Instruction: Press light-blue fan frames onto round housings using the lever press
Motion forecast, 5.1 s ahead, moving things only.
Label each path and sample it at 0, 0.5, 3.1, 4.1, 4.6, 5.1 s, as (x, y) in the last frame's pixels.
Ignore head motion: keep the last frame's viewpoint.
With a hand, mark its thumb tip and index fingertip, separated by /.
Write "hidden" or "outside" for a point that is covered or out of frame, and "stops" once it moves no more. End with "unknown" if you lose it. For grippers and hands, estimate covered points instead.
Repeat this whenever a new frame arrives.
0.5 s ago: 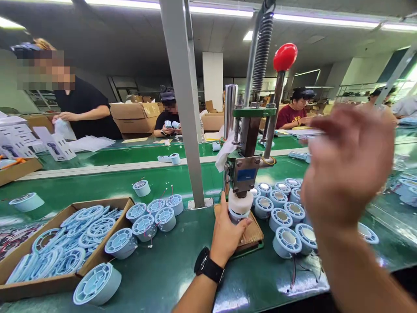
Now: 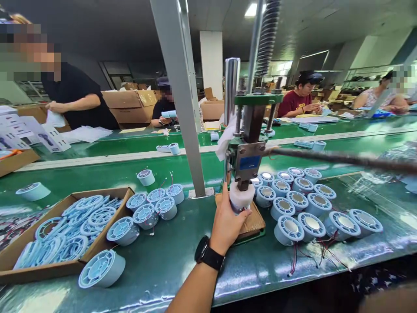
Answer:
light-blue fan frame: hidden hidden (165, 276) (210, 266) (208, 267) (206, 245)
round light-blue housing: (145, 177) (145, 177) (145, 177) (202, 254) (207, 248) (220, 246)
left hand: (249, 213)/(229, 183) (247, 216)/(240, 195) (157, 270)/(166, 257) (204, 288)/(210, 239) (213, 277)/(203, 235) (211, 244)/(205, 226)

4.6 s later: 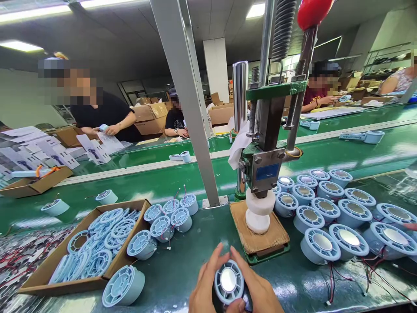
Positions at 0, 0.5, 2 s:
press lever with red knob: (302, 74) (302, 74) (392, 68)
light-blue fan frame: (229, 282) (224, 257) (258, 212)
round light-blue housing: (229, 285) (223, 261) (256, 217)
left hand: (234, 295)/(220, 246) (230, 257)/(222, 235) (267, 222)/(254, 192)
right hand: (239, 295)/(229, 250) (298, 152)/(284, 104) unknown

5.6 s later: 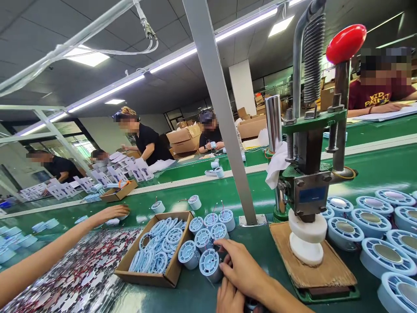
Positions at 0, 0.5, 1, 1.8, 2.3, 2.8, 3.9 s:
light-blue fan frame: hidden hidden (245, 280) (244, 279) hidden hidden (292, 309)
round light-blue housing: (194, 203) (194, 203) (194, 203) (209, 232) hidden hidden outside
right hand: (228, 264)/(213, 244) (236, 242)/(220, 215) (242, 232)/(228, 216) (252, 285)/(237, 269) unknown

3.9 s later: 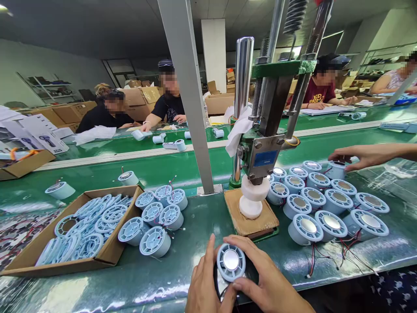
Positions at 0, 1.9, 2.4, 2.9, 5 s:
press lever with red knob: (308, 65) hidden (292, 87) (306, 62) (306, 62)
light-blue fan frame: (231, 261) (249, 205) (249, 205) (249, 205) hidden
round light-blue housing: (231, 265) (248, 210) (248, 210) (248, 210) hidden
round light-blue housing: (128, 179) (128, 179) (152, 155) (207, 227) hidden
left hand: (228, 276)/(210, 238) (130, 168)/(126, 159) (156, 161)/(151, 158) (212, 227)/(204, 217) unknown

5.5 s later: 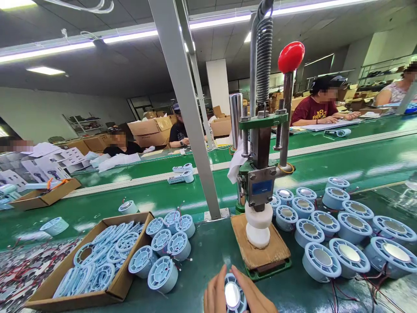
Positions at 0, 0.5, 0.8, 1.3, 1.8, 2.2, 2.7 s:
press lever with red knob: (287, 109) (287, 109) (285, 110) (295, 108) (309, 107) (288, 107) (288, 107)
round light-blue housing: hidden (227, 246) (256, 227) (258, 237) (255, 235) stops
light-blue fan frame: hidden (227, 241) (255, 223) (258, 232) (255, 229) stops
round light-blue housing: (128, 208) (128, 208) (128, 208) (128, 208) (128, 208) (128, 208) (153, 192)

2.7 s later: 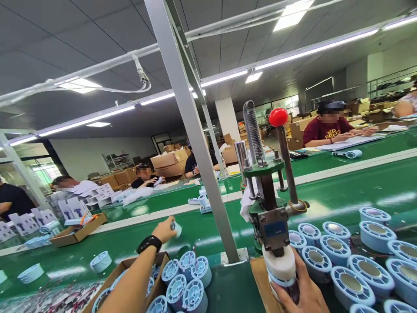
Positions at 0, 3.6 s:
round light-blue housing: (175, 229) (239, 312)
left hand: (182, 224)/(181, 219) outside/(239, 290)
right hand: (277, 278)/(283, 249) (294, 265)/(270, 232)

